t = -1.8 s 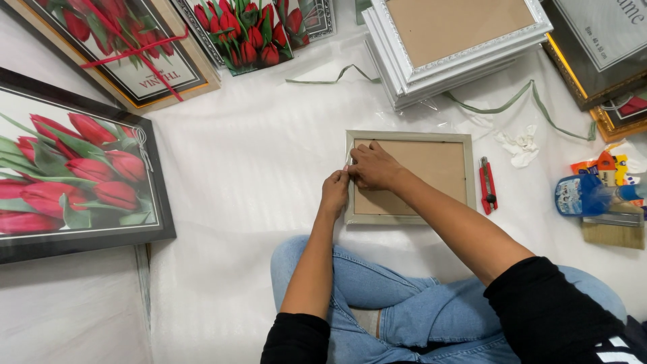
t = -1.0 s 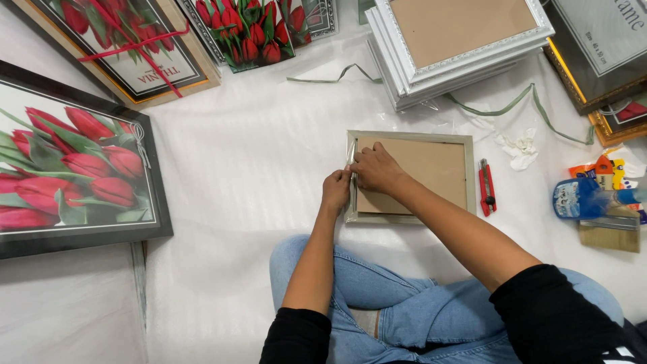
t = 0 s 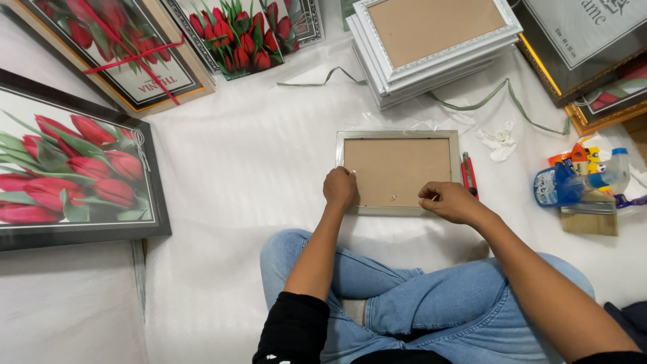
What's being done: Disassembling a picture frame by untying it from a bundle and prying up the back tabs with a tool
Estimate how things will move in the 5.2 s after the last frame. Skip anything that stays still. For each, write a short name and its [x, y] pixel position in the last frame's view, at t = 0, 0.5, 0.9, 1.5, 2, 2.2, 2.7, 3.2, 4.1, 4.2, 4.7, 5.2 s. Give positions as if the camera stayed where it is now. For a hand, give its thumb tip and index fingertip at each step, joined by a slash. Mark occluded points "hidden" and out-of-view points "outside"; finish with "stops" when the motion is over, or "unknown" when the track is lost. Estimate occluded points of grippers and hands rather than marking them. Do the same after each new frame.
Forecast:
grey-green picture frame: [398, 173] [399, 173] [399, 173] [396, 172] [392, 170] [390, 170] [384, 179] stops
brown backing board: [397, 172] [394, 172] [395, 171] [259, 154] [254, 171] [255, 172] [259, 146] [339, 133] [404, 147] [402, 148] [413, 153] [415, 158]
crumpled white tissue: [498, 143] [498, 143] [498, 143] [498, 143] [498, 143] [498, 143] [498, 143] [498, 143] [420, 160] [400, 171] [388, 151] [376, 134]
left hand: [351, 176]/[348, 176] [348, 172]/[344, 176] [348, 160]/[342, 166] [211, 183]/[220, 185] [214, 195]/[220, 199] [215, 195]/[221, 198] [224, 184]/[235, 184] [289, 166]/[302, 162] [349, 160]/[367, 162] [348, 162]/[366, 163] [360, 159]/[377, 161] [351, 166]/[367, 172]
right hand: [424, 205]/[423, 199] [440, 193]/[449, 186] [445, 189]/[451, 182] [452, 184]/[454, 182] [450, 185]/[454, 178] [449, 187]/[453, 180] [453, 179]/[448, 168] [485, 160]/[479, 134] [392, 183]/[403, 152] [381, 204]/[377, 170] [364, 190]/[358, 154] [351, 176]/[350, 140]

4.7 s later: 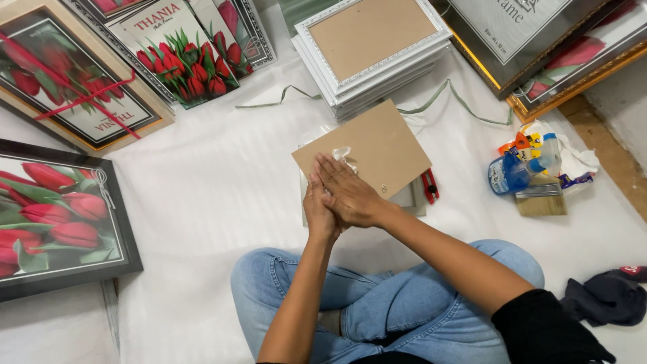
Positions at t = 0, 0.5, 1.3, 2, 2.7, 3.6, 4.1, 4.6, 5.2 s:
brown backing board: [363, 159] [367, 164] [199, 208] [224, 187] [221, 194] [246, 193] [218, 196] [231, 189] [215, 197]
crumpled white tissue: [341, 160] [326, 144] [259, 174] [288, 161] [242, 214] [212, 200] [264, 158] [244, 225] [414, 165]
left hand: [312, 170]/[331, 170] [307, 177]/[324, 182] [143, 237]/[170, 234] [154, 216]/[178, 213] [216, 206]/[216, 196] [199, 217]/[224, 209] [171, 225]/[195, 211] [184, 222]/[199, 213] [179, 229]/[189, 223]
right hand: [322, 199]/[314, 165] [306, 187]/[302, 152] [237, 193]/[242, 174] [273, 165]/[283, 155] [250, 213]/[235, 215] [199, 208]/[198, 171] [251, 158]/[265, 140] [245, 230]/[229, 209] [427, 159]/[423, 153]

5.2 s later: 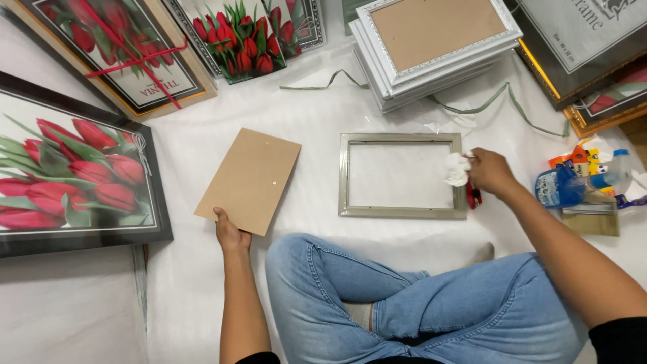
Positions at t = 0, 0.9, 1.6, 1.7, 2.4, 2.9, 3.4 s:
crumpled white tissue: [458, 169] [509, 167] stops
left hand: [214, 209]/[222, 204] [345, 188]/[319, 180] [354, 196]/[333, 192] [354, 187]/[330, 181] [304, 105]/[291, 107] [240, 27]/[216, 33] [232, 40]/[239, 50]
right hand: [474, 164]/[468, 157] [464, 178]/[475, 168] [446, 174]/[455, 168] [431, 175]/[439, 167] [383, 197]/[388, 181] [381, 201]/[388, 185] [383, 196]/[390, 181]

